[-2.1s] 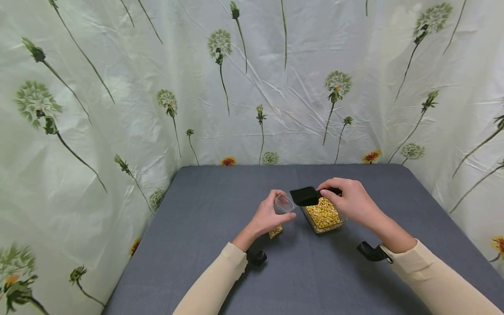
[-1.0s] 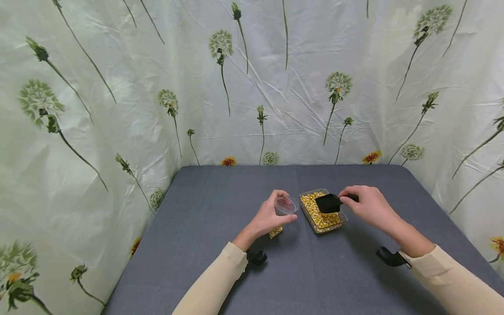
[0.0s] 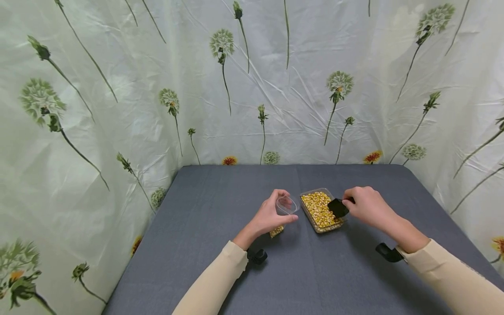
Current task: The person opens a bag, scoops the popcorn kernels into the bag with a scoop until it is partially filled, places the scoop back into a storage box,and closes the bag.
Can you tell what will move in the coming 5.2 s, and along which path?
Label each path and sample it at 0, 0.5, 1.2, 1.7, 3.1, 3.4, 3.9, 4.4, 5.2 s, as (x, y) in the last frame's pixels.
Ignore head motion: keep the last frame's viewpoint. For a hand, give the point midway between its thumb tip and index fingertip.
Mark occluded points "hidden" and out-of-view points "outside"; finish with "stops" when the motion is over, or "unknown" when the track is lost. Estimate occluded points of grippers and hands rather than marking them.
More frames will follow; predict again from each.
black plastic scoop: (339, 207) (336, 209) (332, 210) (333, 210) (336, 205) (336, 202) (330, 197) (320, 195) (307, 197)
right hand: (341, 203) (340, 207) (339, 211) (343, 210) (350, 206) (350, 204) (343, 198) (334, 196) (320, 197)

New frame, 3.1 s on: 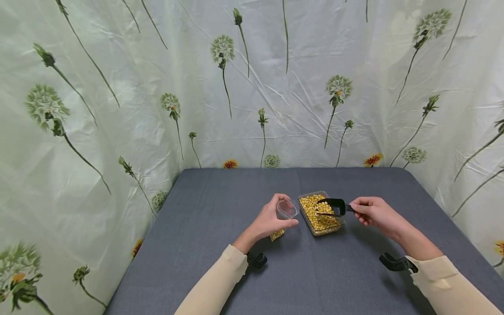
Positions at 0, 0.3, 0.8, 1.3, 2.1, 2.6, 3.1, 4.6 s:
black plastic scoop: (336, 207) (336, 205) (329, 199) (320, 198) (307, 200) (302, 202) (298, 201) (294, 201)
right hand: (350, 209) (350, 206) (343, 201) (333, 198) (320, 200) (314, 200) (310, 199) (302, 200)

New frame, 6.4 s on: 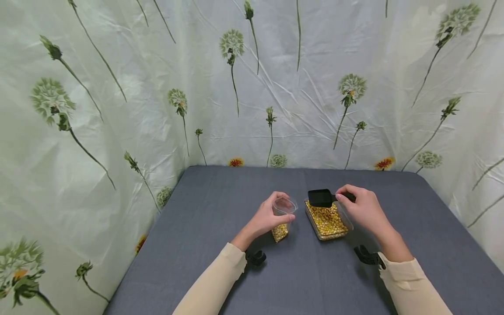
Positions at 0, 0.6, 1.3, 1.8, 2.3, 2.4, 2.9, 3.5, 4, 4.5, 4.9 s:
black plastic scoop: (324, 198) (337, 201) (337, 203) (334, 208) (333, 209) (333, 209) (335, 210) (338, 211) (339, 210) (339, 210) (336, 205)
right hand: (335, 196) (345, 200) (343, 206) (341, 208) (340, 210) (340, 210) (344, 211) (349, 213) (352, 213) (353, 212) (349, 207)

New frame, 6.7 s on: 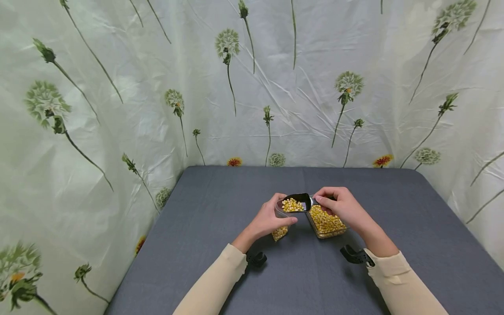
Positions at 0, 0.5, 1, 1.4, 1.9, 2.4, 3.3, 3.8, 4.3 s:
black plastic scoop: (300, 202) (300, 203) (300, 203) (300, 203) (298, 203) (299, 202) (306, 201) (327, 197) (324, 206)
right hand: (313, 200) (312, 201) (311, 200) (310, 199) (306, 202) (307, 202) (314, 198) (335, 192) (332, 202)

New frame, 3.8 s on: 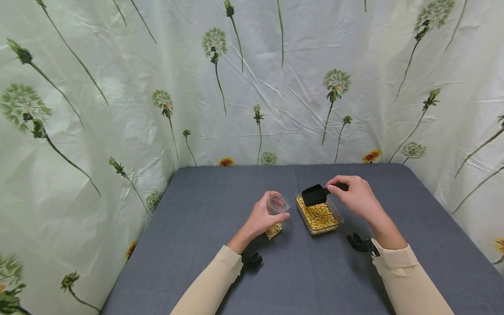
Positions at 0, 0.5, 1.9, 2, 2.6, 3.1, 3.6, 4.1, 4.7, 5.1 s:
black plastic scoop: (317, 194) (316, 203) (329, 204) (328, 205) (324, 209) (327, 207) (328, 205) (328, 201) (314, 195) (303, 197)
right hand: (325, 188) (323, 199) (331, 198) (331, 199) (337, 210) (343, 210) (343, 208) (344, 204) (331, 199) (320, 199)

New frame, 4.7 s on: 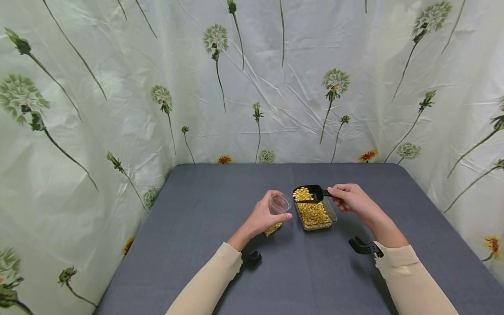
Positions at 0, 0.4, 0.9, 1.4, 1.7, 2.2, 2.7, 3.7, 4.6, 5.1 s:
black plastic scoop: (313, 193) (302, 195) (295, 197) (290, 199) stops
right hand: (329, 197) (319, 197) (312, 198) (306, 198) (304, 196) (304, 195) (302, 194) (299, 193) (296, 196) (295, 198)

